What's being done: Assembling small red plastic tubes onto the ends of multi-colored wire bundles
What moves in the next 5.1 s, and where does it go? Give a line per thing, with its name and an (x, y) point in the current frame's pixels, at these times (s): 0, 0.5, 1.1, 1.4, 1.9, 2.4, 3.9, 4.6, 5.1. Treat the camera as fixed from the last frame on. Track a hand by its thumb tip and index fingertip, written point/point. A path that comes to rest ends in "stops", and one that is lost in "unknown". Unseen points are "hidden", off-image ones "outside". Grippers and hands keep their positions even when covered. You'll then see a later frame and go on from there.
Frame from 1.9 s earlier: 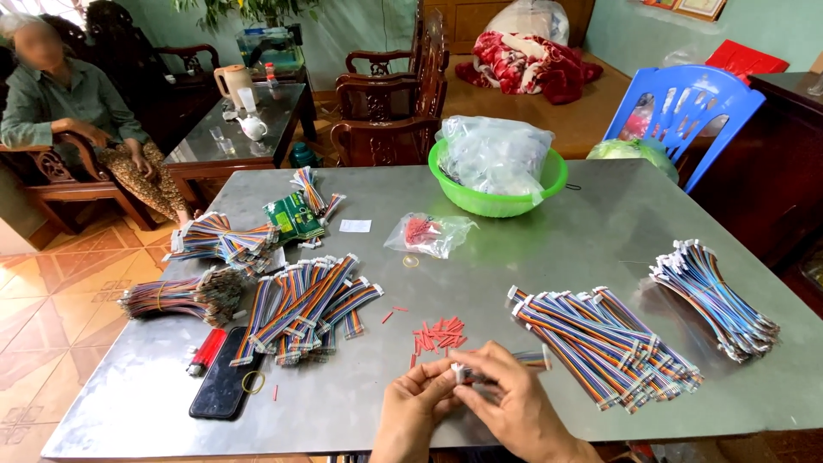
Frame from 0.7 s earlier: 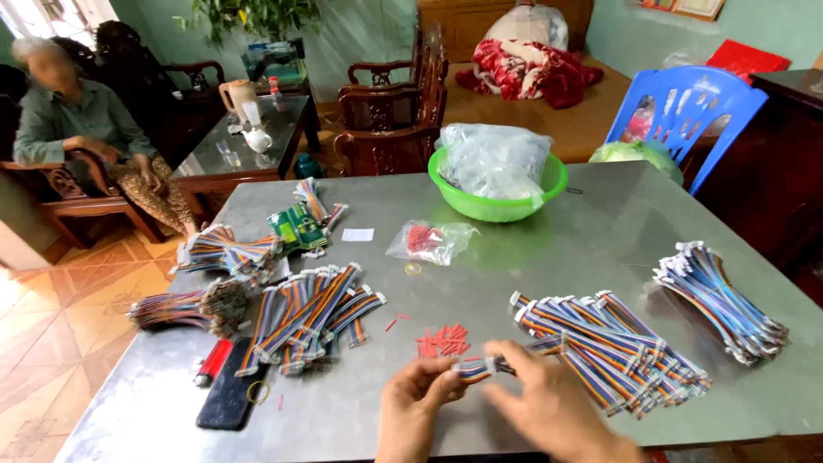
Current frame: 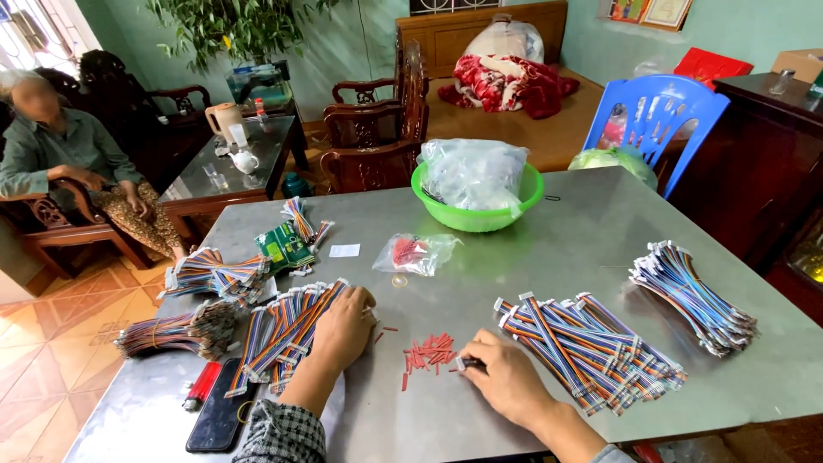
black tool with white tip: (471, 364) (502, 351) (469, 384) (466, 385) (481, 376) (471, 388) (468, 358) (499, 361) (465, 385)
rainbow ribbon cable: (364, 313) (307, 276) (481, 355) (495, 369) (499, 367) (498, 367) (557, 330) stops
rainbow ribbon cable: hidden hidden hidden hidden hidden hidden hidden (416, 289) (497, 354)
left hand: (367, 313)/(371, 307) (320, 262)/(330, 253) (425, 368)/(426, 354) (444, 382)/(445, 365) (449, 381)/(449, 369) (453, 389)/(453, 375) (346, 293)/(371, 254) (368, 308)/(367, 296) (437, 375)/(440, 363)
right hand: (462, 373)/(463, 364) (494, 354)/(477, 350) (468, 373)/(449, 351) (452, 391)/(444, 370) (467, 379)/(480, 395) (463, 387)/(484, 400) (459, 369)/(461, 360) (483, 369)/(474, 358) (464, 390)/(442, 364)

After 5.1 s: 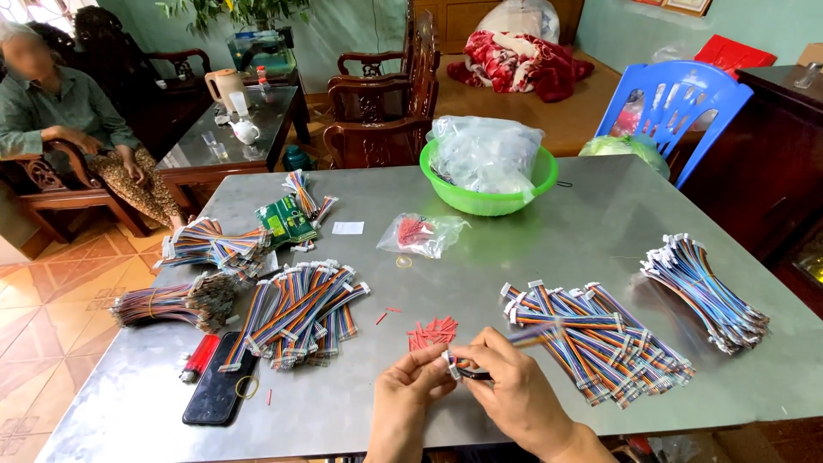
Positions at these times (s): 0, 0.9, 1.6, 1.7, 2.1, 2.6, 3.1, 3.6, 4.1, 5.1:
black tool with white tip: (472, 373) (474, 371) (464, 371) (481, 353) (519, 323) (454, 353) (478, 356) (487, 369) (475, 376) (474, 364)
rainbow ribbon cable: (507, 343) (502, 352) (492, 345) (497, 344) (572, 319) (562, 308) stops
rainbow ribbon cable: hidden hidden hidden hidden hidden hidden (397, 284) (478, 331) (501, 360) (497, 346)
left hand: (443, 361)/(445, 349) (457, 370)/(457, 360) (444, 367)/(443, 358) (437, 359)/(439, 348) (357, 270)/(338, 266) (348, 270)/(370, 262) (350, 256)/(360, 238) (427, 353)/(430, 336) (452, 367)/(462, 357) (450, 365)/(450, 356)
right hand: (471, 377)/(450, 350) (468, 370)/(486, 384) (458, 375)/(473, 384) (466, 378)/(466, 335) (519, 335)/(512, 319) (449, 360)/(440, 359) (482, 365)/(472, 351) (475, 371)/(461, 342) (458, 378)/(449, 357) (468, 365)/(492, 378)

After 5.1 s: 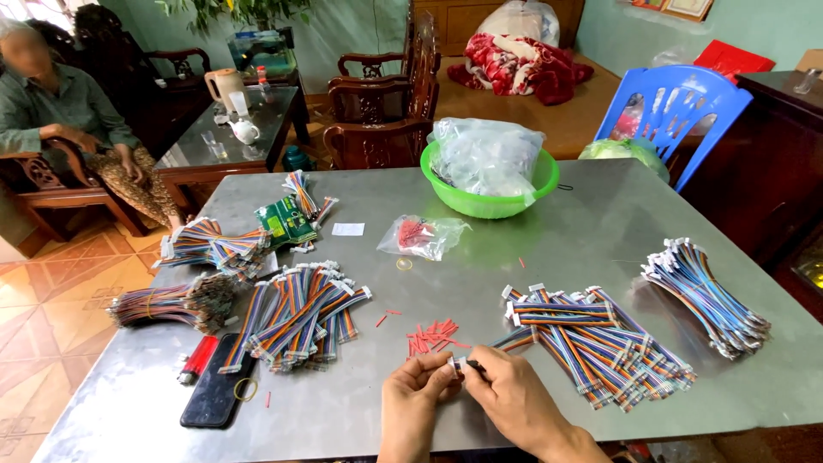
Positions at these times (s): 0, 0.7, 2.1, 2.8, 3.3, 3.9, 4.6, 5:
black tool with white tip: (475, 367) (530, 318) (513, 349) (468, 391) (473, 359) (466, 373) (486, 346) (587, 285)
rainbow ribbon cable: (498, 349) (520, 317) hidden hidden hidden hidden hidden hidden
rainbow ribbon cable: hidden hidden (354, 271) (511, 356) (498, 360) (497, 355) (466, 350) hidden
left hand: (450, 367)/(451, 358) (377, 307)/(377, 289) (307, 287)/(317, 270) (444, 372)/(443, 356) (447, 373)/(450, 362) (452, 374)/(450, 363) (435, 351)/(437, 340) (349, 275)/(346, 274)
right hand: (469, 368)/(493, 381) (526, 325)/(525, 329) (490, 363)/(500, 354) (467, 376)/(448, 359) (459, 386)/(459, 360) (463, 375)/(481, 387) (472, 353)/(482, 351) (576, 292)/(579, 295)

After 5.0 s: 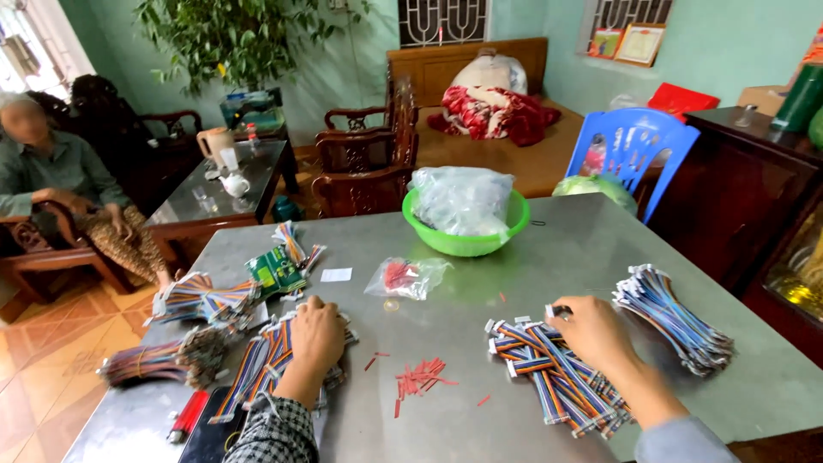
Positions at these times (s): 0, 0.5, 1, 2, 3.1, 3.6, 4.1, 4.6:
black tool with white tip: (558, 311) (508, 290) (500, 331) (469, 411) (456, 408) (465, 384) (540, 346) (516, 386)
rainbow ribbon cable: hidden hidden (266, 388) (493, 392) (477, 385) (479, 373) (571, 328) hidden
left hand: (336, 317)/(334, 316) (317, 322)/(339, 296) (225, 400)/(223, 383) (443, 412)/(443, 399) (436, 411)/(435, 401) (421, 397)/(423, 386) (340, 376)/(343, 352) (344, 315)/(336, 312)
right hand: (549, 319)/(552, 321) (507, 299)/(511, 303) (514, 338)/(500, 341) (453, 419)/(443, 400) (451, 410)/(473, 422) (451, 413)/(456, 362) (535, 356)/(528, 358) (502, 397)/(495, 388)

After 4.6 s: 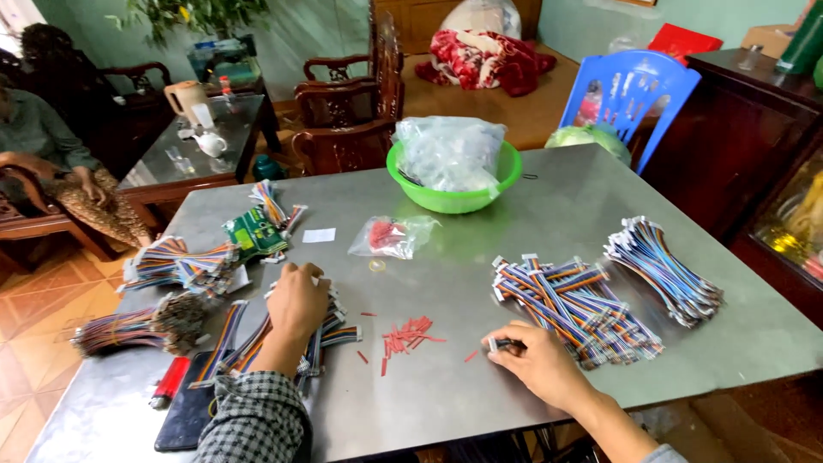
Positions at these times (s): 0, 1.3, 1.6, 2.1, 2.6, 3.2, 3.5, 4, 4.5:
black tool with white tip: (504, 345) (451, 378) (448, 376) (451, 367) (446, 368) (493, 325) (468, 329) (454, 359) (466, 360)
rainbow ribbon cable: (316, 286) (469, 337) (471, 354) (476, 345) (469, 343) (498, 322) hidden hidden hidden
rainbow ribbon cable: hidden hidden hidden hidden hidden hidden hidden (268, 281) (403, 301)
left hand: (326, 279)/(318, 275) (413, 362)/(416, 345) (423, 368)/(430, 356) (424, 367)/(428, 359) (426, 368)/(425, 357) (386, 342)/(390, 318) (353, 337)/(357, 322) (298, 279)/(303, 277) (354, 317)/(352, 299)
right hand: (490, 356)/(483, 348) (446, 365)/(426, 343) (429, 380)/(418, 359) (447, 370)/(469, 379) (442, 371)/(460, 381) (491, 334)/(498, 335) (458, 338)/(455, 330) (465, 354)/(451, 357) (450, 356)/(440, 339)

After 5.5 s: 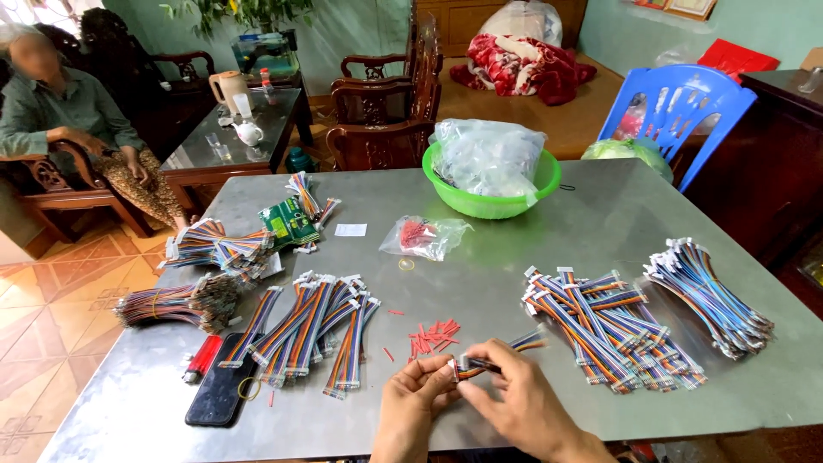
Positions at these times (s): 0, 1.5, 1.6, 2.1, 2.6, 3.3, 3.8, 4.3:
black tool with white tip: (480, 364) (564, 317) (533, 330) (460, 341) (514, 333) (477, 389) (477, 367) (474, 377)
rainbow ribbon cable: (502, 352) (601, 303) hidden hidden hidden hidden hidden hidden
rainbow ribbon cable: hidden hidden hidden hidden (324, 263) (511, 354) (503, 361) (510, 360)
left hand: (449, 369)/(451, 360) (343, 313)/(342, 296) (346, 311)/(351, 295) (352, 285)/(347, 287) (333, 261)/(337, 259) (448, 366)/(449, 353) (455, 371)/(456, 360) (465, 376)/(464, 367)
right hand: (462, 385)/(464, 367) (550, 330)/(559, 321) (525, 340)/(523, 335) (465, 342)/(467, 345) (510, 340)/(499, 333) (470, 372)/(458, 354) (462, 389)/(455, 358) (474, 380)/(486, 390)

